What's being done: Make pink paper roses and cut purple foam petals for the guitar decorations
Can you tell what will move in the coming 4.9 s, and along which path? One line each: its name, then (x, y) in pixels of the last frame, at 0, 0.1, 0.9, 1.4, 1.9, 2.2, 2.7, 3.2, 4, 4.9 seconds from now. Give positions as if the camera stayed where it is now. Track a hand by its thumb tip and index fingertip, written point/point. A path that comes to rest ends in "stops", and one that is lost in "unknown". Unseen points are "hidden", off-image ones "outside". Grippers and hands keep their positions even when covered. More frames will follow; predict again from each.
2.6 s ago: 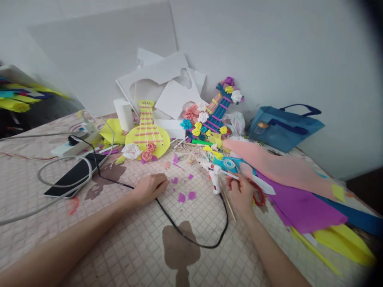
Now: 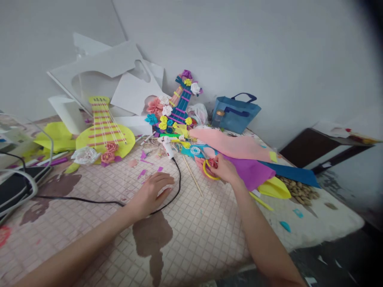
scissors with yellow and red handles: (210, 166) (212, 163) (222, 160) stops
narrow pink paper strip: hidden hidden (203, 165) (203, 165) (203, 165) (202, 166) (203, 166) (174, 194) (172, 189) (166, 193)
left hand: (170, 189)/(176, 185) (169, 189)/(175, 186) (165, 194)/(170, 191) (166, 197)/(170, 195) (165, 197)/(169, 195) (165, 197)/(169, 195) (164, 194)/(169, 191) (171, 190)/(171, 192) (166, 189)/(170, 185) (166, 189)/(165, 192)
right hand: (210, 165)/(215, 161) (213, 164)/(218, 159) (208, 173)/(210, 174) (213, 163)/(216, 163) (218, 162)/(216, 162) (204, 175)/(205, 175) (203, 171)/(208, 171) (169, 194)/(177, 194) (171, 188)/(173, 191) (205, 172)/(207, 171)

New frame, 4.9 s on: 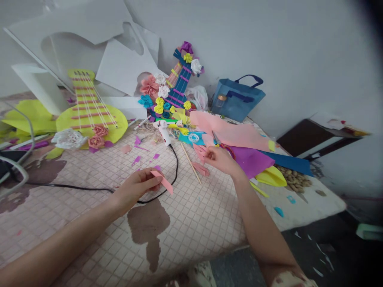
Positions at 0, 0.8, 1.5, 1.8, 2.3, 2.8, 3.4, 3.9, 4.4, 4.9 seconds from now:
narrow pink paper strip: (163, 181) (164, 182) (164, 181) (165, 182) (164, 182) (163, 182) (165, 184) (166, 184) (169, 178) (161, 172)
small pink paper piece: (200, 151) (180, 171) (168, 176) (168, 176) (166, 171) (165, 173) (166, 178) (174, 167) (175, 165) (166, 170)
left hand: (163, 177)/(162, 180) (163, 176)/(160, 168) (161, 171)/(160, 170) (161, 174)/(161, 171) (161, 175)/(160, 174) (161, 171)/(156, 172) (165, 174)/(163, 169) (162, 180)/(169, 179) (162, 178)/(163, 180) (160, 165)/(159, 171)
right hand: (204, 160)/(206, 159) (183, 169)/(182, 169) (171, 177)/(172, 178) (174, 176)/(170, 178) (173, 175)/(177, 175) (172, 175)/(175, 176) (167, 179)/(169, 182) (174, 170)/(178, 171) (175, 166)/(178, 169) (165, 175)/(166, 177)

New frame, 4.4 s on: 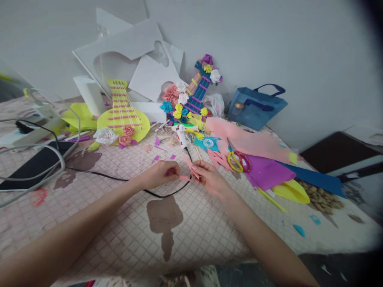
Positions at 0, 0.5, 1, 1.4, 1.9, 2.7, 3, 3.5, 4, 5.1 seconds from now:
scissors with yellow and red handles: (236, 159) (236, 159) (236, 159) (236, 159) (236, 159) (236, 159) (235, 157) (234, 157) (240, 154) (209, 159)
narrow pink paper strip: (183, 178) (176, 172) (183, 172) (182, 170) (181, 169) (217, 157) (218, 159) (218, 159) (218, 159) hidden
small pink paper piece: (191, 166) (182, 170) (185, 172) (184, 169) (183, 168) (216, 156) (216, 157) (216, 157) (216, 157) hidden
left hand: (178, 176)/(178, 178) (178, 164)/(177, 169) (177, 170)/(174, 168) (177, 168)/(173, 169) (177, 169)/(173, 168) (177, 169)/(174, 170) (176, 169)/(173, 170) (176, 169)/(173, 171) (179, 184)/(179, 180) (177, 193)/(180, 184)
right hand: (192, 167)/(194, 170) (181, 174)/(182, 176) (183, 167)/(183, 165) (185, 164)/(184, 168) (185, 167)/(186, 167) (225, 151)/(224, 152) (236, 150)/(234, 151) (234, 159)/(240, 155) (238, 154)/(245, 153) (211, 160)/(212, 155)

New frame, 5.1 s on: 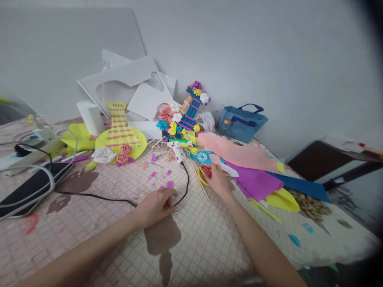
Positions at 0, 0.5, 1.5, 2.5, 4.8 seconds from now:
large pink paper sheet: (240, 153) (240, 153) (243, 155) (213, 204) (164, 238)
left hand: (174, 209)/(177, 200) (174, 199)/(173, 201) (171, 194)/(168, 199) (163, 189)/(160, 188) (81, 219)/(91, 208)
right hand: (206, 174)/(207, 169) (212, 166)/(212, 166) (219, 154)/(216, 152) (196, 242)/(185, 237) (236, 216)/(230, 209)

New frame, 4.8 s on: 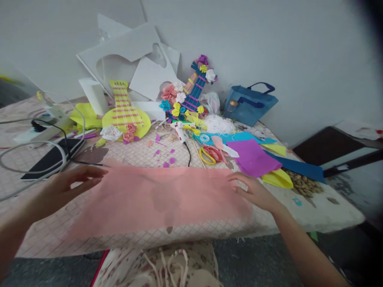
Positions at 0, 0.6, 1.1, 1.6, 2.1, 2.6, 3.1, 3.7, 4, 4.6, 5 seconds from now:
large pink paper sheet: (168, 199) (165, 195) (157, 185) (159, 185) (158, 185) (156, 183) (156, 170) (154, 180) (153, 182) (154, 184) (151, 186)
left hand: (98, 181)/(105, 175) (111, 169)/(111, 167) unknown
right hand: (231, 187)/(226, 182) (226, 174)/(223, 169) (222, 164)/(219, 161) (241, 207)/(227, 195) (236, 197)/(231, 196) (236, 190)/(233, 190) (227, 165)/(227, 165) (222, 174)/(221, 166) (223, 174)/(222, 167) (225, 179)/(224, 172) (220, 163)/(219, 160)

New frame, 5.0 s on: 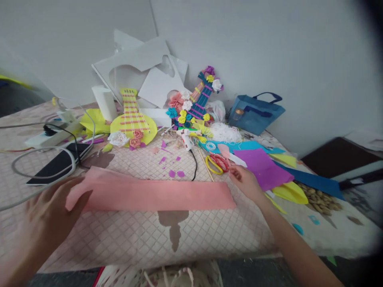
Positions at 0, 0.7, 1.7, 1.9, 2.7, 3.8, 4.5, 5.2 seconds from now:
scissors with yellow and red handles: (215, 162) (215, 162) (215, 162) (215, 162) (215, 162) (215, 162) (231, 167) (246, 195)
right hand: (229, 174)/(228, 170) (215, 162)/(217, 158) (218, 160)/(217, 159) (218, 160)/(218, 161) (195, 181)/(192, 184) (216, 163)/(220, 160) (230, 175)/(229, 170) (241, 204)/(242, 186)

